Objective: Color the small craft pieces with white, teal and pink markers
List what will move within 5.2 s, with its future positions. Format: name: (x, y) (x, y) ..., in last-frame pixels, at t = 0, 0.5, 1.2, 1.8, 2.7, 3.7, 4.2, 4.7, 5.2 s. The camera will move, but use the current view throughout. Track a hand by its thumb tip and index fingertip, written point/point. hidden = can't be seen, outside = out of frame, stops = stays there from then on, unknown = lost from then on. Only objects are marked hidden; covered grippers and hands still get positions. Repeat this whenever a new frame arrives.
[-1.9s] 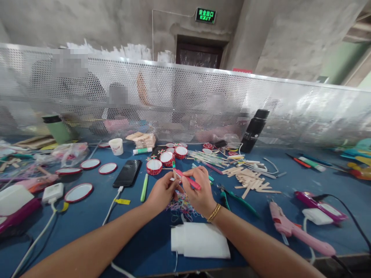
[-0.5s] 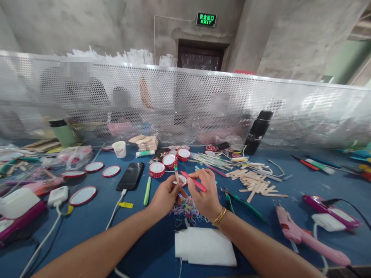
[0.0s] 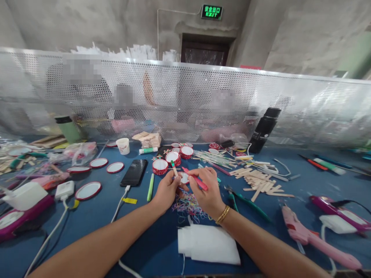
small craft stick with teal tip: (174, 169) (165, 171) (180, 173) (180, 174) (179, 174) (177, 172) (180, 174) stops
left hand: (184, 175)/(181, 178) (177, 175)/(173, 175) (187, 182)/(186, 182) (188, 183)/(188, 184) (186, 178)/(186, 184) (185, 176)/(184, 182) (189, 179)/(188, 186) stops

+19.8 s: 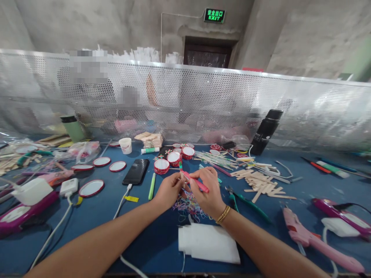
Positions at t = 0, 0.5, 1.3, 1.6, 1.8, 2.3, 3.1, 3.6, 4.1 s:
pink marker: (196, 181) (195, 181) (196, 180) (195, 181) (197, 180) (195, 181) (201, 179) (199, 175) (197, 180)
right hand: (192, 178)/(190, 181) (192, 178)/(190, 180) (193, 178)/(191, 180) (193, 178)/(191, 180) (193, 177)/(191, 180) (193, 178)/(191, 180) (198, 176)/(196, 178) (195, 174)/(191, 172) (195, 177)/(194, 182)

